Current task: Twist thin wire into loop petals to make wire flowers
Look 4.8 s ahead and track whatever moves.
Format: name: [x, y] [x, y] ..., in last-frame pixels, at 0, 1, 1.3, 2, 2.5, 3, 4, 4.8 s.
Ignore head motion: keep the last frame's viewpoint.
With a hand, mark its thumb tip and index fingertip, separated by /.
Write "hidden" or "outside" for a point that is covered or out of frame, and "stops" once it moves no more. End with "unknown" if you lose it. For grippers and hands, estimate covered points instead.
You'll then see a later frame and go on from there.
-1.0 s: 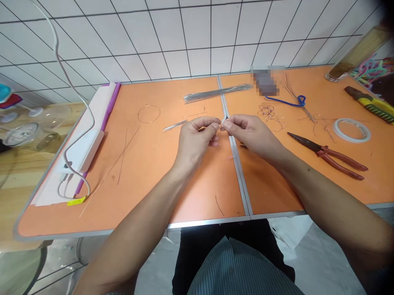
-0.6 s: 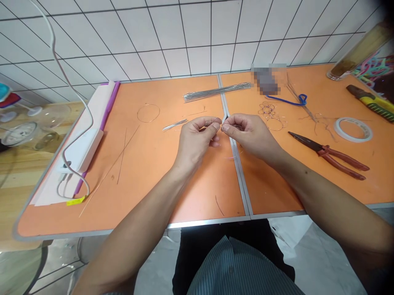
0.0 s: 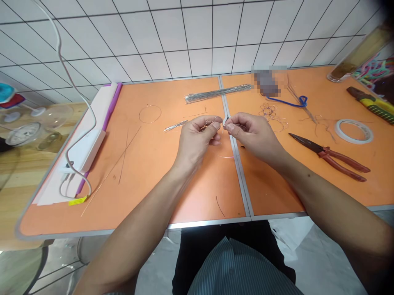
thin silver wire loop: [225, 138] [231, 138] [226, 137] [227, 132] [222, 129] [225, 126] [226, 130] [230, 133]
small yellow-handled pliers: [255, 150] [255, 150] [262, 151] [276, 146] [246, 130] [239, 124] [237, 126] [241, 131]
left hand: [223, 123]/[222, 122] [223, 124]/[219, 122] [222, 120]/[217, 118] [216, 111]/[216, 110] [212, 105]/[211, 105] [211, 103]/[210, 104] [213, 106]/[214, 106] [218, 109]/[218, 111]
right hand: [225, 126]/[226, 132] [286, 129]/[283, 128] [266, 161]/[267, 149] [270, 149]/[282, 157] [242, 135]/[242, 138] [234, 130]/[231, 126] [233, 131]/[231, 130] [232, 132]/[235, 137]

